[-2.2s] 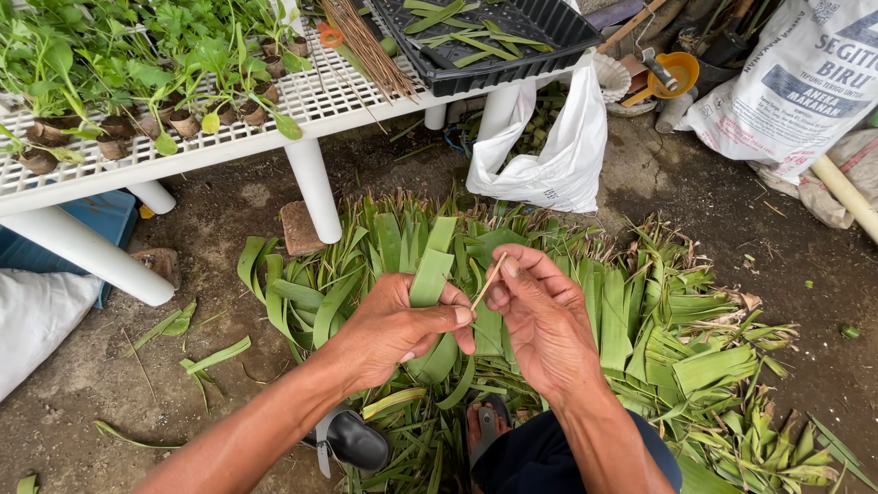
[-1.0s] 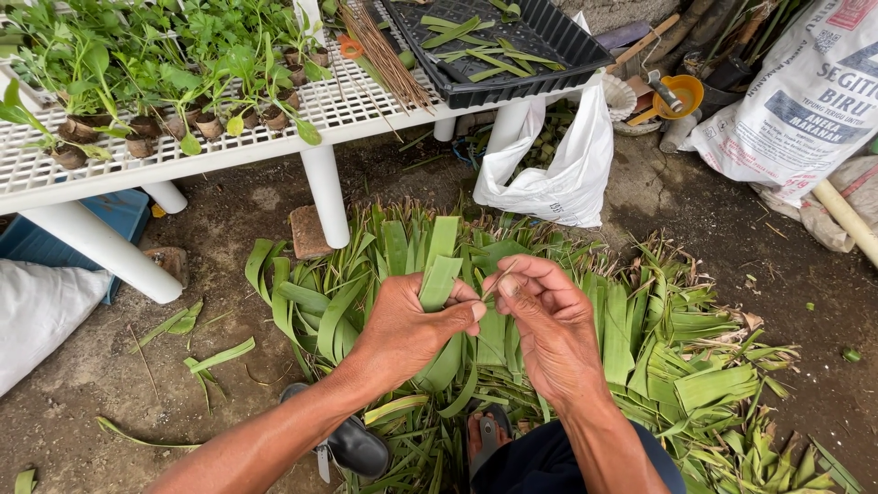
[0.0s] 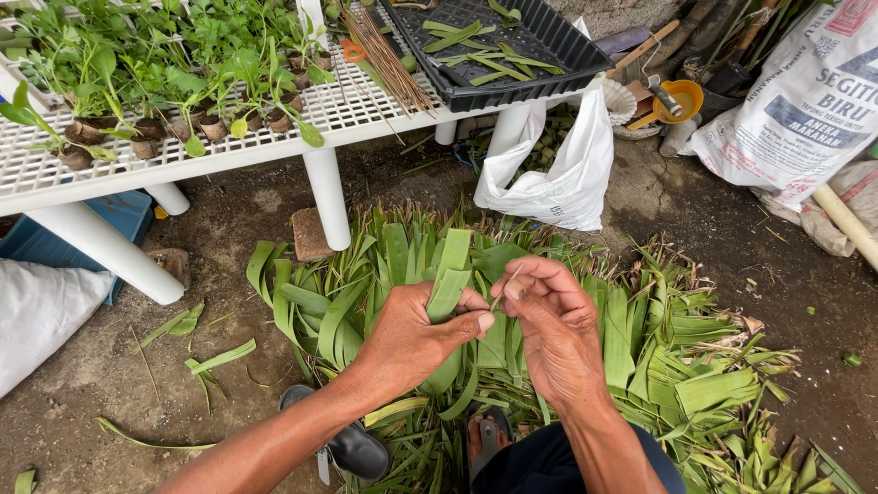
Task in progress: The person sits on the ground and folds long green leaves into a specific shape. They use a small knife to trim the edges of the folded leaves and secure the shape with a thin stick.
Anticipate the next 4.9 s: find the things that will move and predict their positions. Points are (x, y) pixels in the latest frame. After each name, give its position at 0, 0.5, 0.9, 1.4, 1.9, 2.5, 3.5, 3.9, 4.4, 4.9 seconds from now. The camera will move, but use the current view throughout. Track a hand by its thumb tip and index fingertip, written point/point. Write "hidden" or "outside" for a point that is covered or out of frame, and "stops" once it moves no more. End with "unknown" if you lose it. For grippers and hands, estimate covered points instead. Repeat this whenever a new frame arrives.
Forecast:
wide green leaf strip: (447, 295) (449, 299) (407, 290) (361, 283) (344, 306) (289, 241) (278, 220) (351, 247) (489, 274) (478, 271)
narrow green leaf strip: (456, 251) (458, 262) (408, 248) (356, 239) (338, 262) (273, 201) (256, 179) (358, 221) (502, 249) (481, 240)
thin wooden stick: (502, 290) (490, 296) (455, 293) (417, 301) (399, 308) (348, 229) (340, 213) (400, 248) (536, 288) (560, 281)
small black-handled knife: hidden hidden hidden hidden hidden hidden hidden (514, 200) (604, 311) (598, 294)
left hand: (491, 315)/(480, 334) (488, 313)/(483, 306) (455, 300)/(459, 299) (414, 299)/(422, 310) (402, 315)/(408, 328) (341, 245)/(349, 237) (338, 222)/(337, 218) (385, 256)/(371, 261) (523, 289)/(528, 283) (537, 284)/(541, 277)
right hand: (508, 291)/(511, 270) (503, 295)/(504, 278) (465, 295)/(468, 278) (431, 291)/(426, 280) (408, 312)/(403, 299) (463, 120)/(474, 93) (488, 25)/(490, 33) (520, 205)/(515, 196) (554, 299)/(547, 287) (567, 314)/(552, 280)

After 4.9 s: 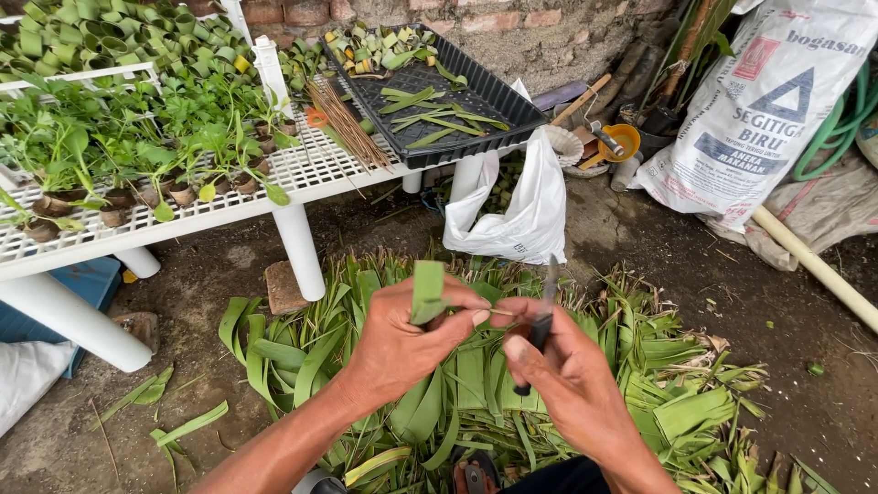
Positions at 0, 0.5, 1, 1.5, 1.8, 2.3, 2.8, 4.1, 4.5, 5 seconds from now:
wide green leaf strip: (428, 309) (411, 306) (417, 315) (417, 313) (414, 313) (397, 334) stops
narrow green leaf strip: (428, 280) (406, 272) (420, 279) (421, 278) (417, 276) (388, 306) (391, 299) (406, 295) stops
thin wooden stick: (502, 313) (486, 318) (490, 328) (490, 330) (487, 329) (480, 359) (481, 344) stops
small black-handled knife: (542, 322) (524, 318) (511, 331) (513, 331) (508, 331) (494, 374) (502, 351) stops
left hand: (482, 317)/(485, 310) (468, 317)/(470, 313) (472, 322)/(476, 323) (466, 322)/(473, 328) (463, 319)/(472, 323) (463, 356)/(467, 346) (463, 340)/(466, 337) stops
right hand: (515, 343)/(501, 313) (525, 347)/(514, 316) (516, 355)/(506, 329) (519, 358)/(511, 329) (513, 354)/(505, 331) (500, 391)/(505, 354) (507, 372)/(503, 341) (509, 363)/(514, 330) stops

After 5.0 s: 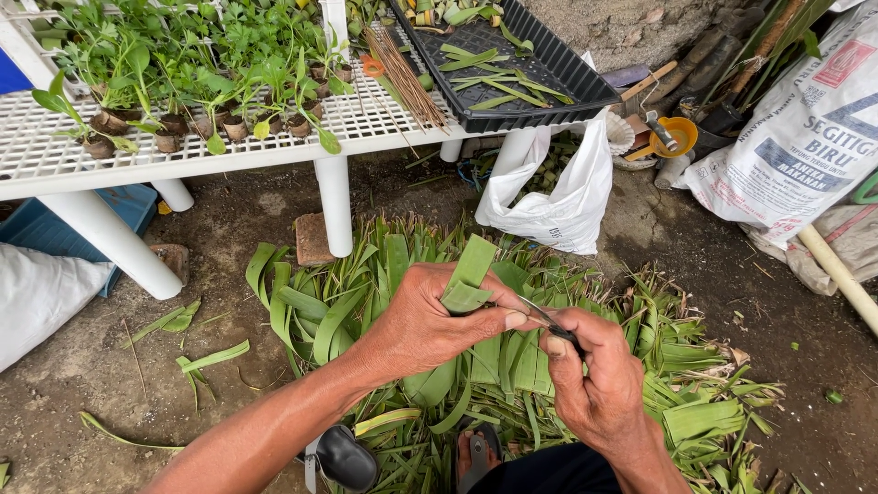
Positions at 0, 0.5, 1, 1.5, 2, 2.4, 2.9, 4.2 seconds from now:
narrow green leaf strip: (473, 262) (472, 259) (479, 254) (470, 254) (455, 274) (463, 253) (466, 254) (472, 253)
left hand: (522, 315)/(529, 318) (516, 315)/(515, 315) (517, 313)/(517, 313) (516, 312)/(525, 306) (523, 325)/(528, 320) (526, 315)/(531, 311) (531, 315)/(533, 317) (538, 315)/(531, 338)
right hand: (555, 346)/(564, 317) (549, 346)/(557, 316) (550, 345)/(556, 315) (547, 344)/(530, 317) (554, 356)/(535, 352) (565, 341)/(551, 319) stops

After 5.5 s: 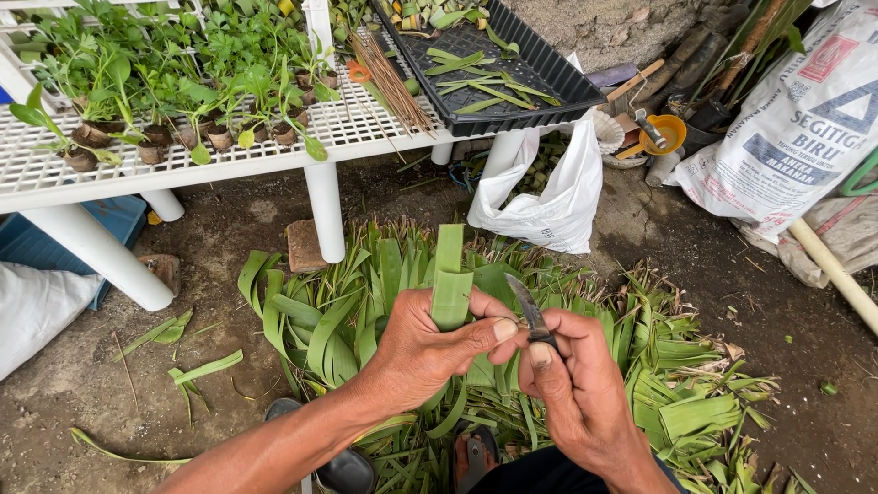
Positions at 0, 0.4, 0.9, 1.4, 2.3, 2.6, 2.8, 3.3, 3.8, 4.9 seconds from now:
wide green leaf strip: (450, 299) (453, 297) (451, 297) (444, 296) (443, 301) (432, 297) (431, 294) (444, 296) (434, 292) (378, 276)
narrow green leaf strip: (449, 250) (451, 248) (449, 248) (445, 248) (455, 259) (438, 254) (436, 249) (448, 249) (436, 244) (375, 237)
thin wooden stick: (524, 325) (527, 324) (523, 324) (511, 328) (511, 320) (512, 319) (512, 320) (531, 329) (526, 326) (428, 307)
small black-handled knife: (536, 325) (539, 321) (537, 325) (523, 330) (535, 324) (535, 322) (535, 323) (519, 327) (509, 328) (438, 281)
left hand: (514, 324)/(503, 355) (519, 321)/(511, 349) (516, 321)/(505, 351) (502, 322)/(494, 349) (496, 325)/(501, 333) (482, 320)/(492, 317) (485, 318)/(491, 320) (499, 331)/(505, 330) (493, 324)/(492, 337) (436, 307)/(427, 323)
right hand: (537, 356)/(533, 330) (543, 353)/(534, 325) (537, 354)/(534, 326) (525, 359)/(524, 323) (534, 353)/(537, 327) (539, 354)/(541, 323) (536, 352)/(540, 321) (518, 353)/(523, 315) (507, 354)/(509, 314) (452, 286)/(463, 248)

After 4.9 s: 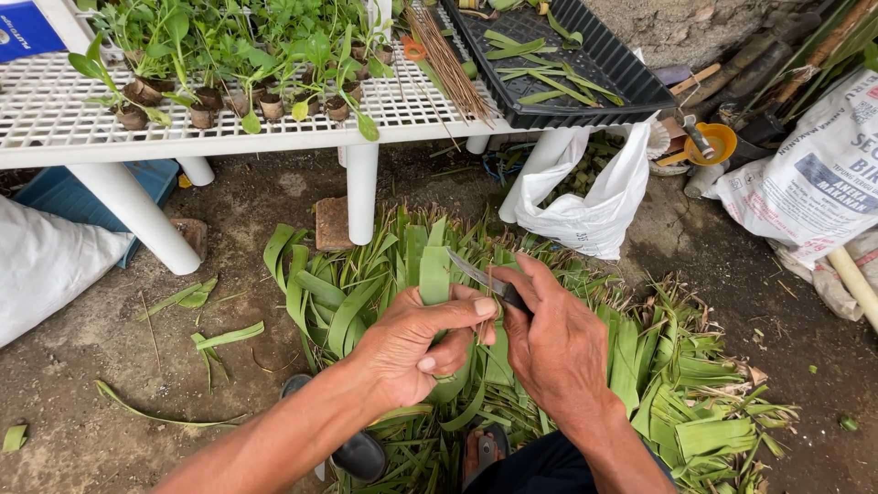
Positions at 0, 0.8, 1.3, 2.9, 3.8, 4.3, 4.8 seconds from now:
wide green leaf strip: (435, 274) (383, 264) (394, 253) (500, 374) (529, 318) (517, 337) (534, 266)
narrow green leaf strip: (436, 233) (381, 226) (388, 214) (504, 310) (497, 285) (496, 348) (545, 353)
thin wooden stick: (486, 313) (425, 276) (437, 269) hidden hidden hidden hidden
small black-handled knife: (497, 285) (520, 65) hidden hidden hidden hidden hidden
left hand: (495, 313)/(484, 329) (432, 290)/(422, 288) (445, 275)/(440, 272) (564, 418)/(590, 434) (553, 345)/(554, 336) (523, 374)/(495, 384) (525, 295)/(520, 250)
right hand: (510, 292)/(529, 255) (525, 81)/(526, 64) (461, 269)/(447, 260) (606, 299)/(590, 287) (561, 321)/(556, 288) (520, 360)/(513, 310) (549, 307)/(545, 302)

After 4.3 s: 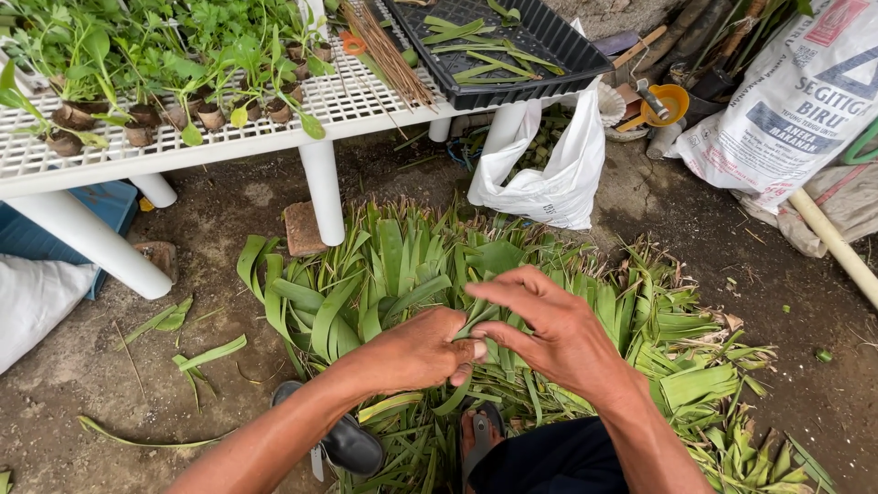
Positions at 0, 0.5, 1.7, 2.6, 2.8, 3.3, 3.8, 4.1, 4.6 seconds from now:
wide green leaf strip: (477, 316) (489, 245) (482, 282) (495, 289) (492, 286) (520, 278) (513, 314) (502, 311) (491, 282)
narrow green leaf strip: (461, 329) (508, 328) (468, 274) (455, 317) (455, 319) (464, 326) (451, 261) (438, 279) (418, 260)
left hand: (489, 351)/(463, 364) (475, 273)/(471, 231) (493, 303)/(506, 296) (501, 308)/(501, 304) (492, 287)/(515, 293) (497, 313)/(528, 303) (458, 280)/(475, 249) (485, 304)/(488, 311) (466, 280)/(477, 275)
right hand: (482, 337)/(467, 290) (507, 283)/(503, 278) (498, 276)/(509, 263) (526, 250)/(521, 232) (533, 255)/(523, 233) (561, 248)/(573, 218) (534, 276)/(530, 267) (525, 268)/(528, 253) (512, 287)/(503, 270)

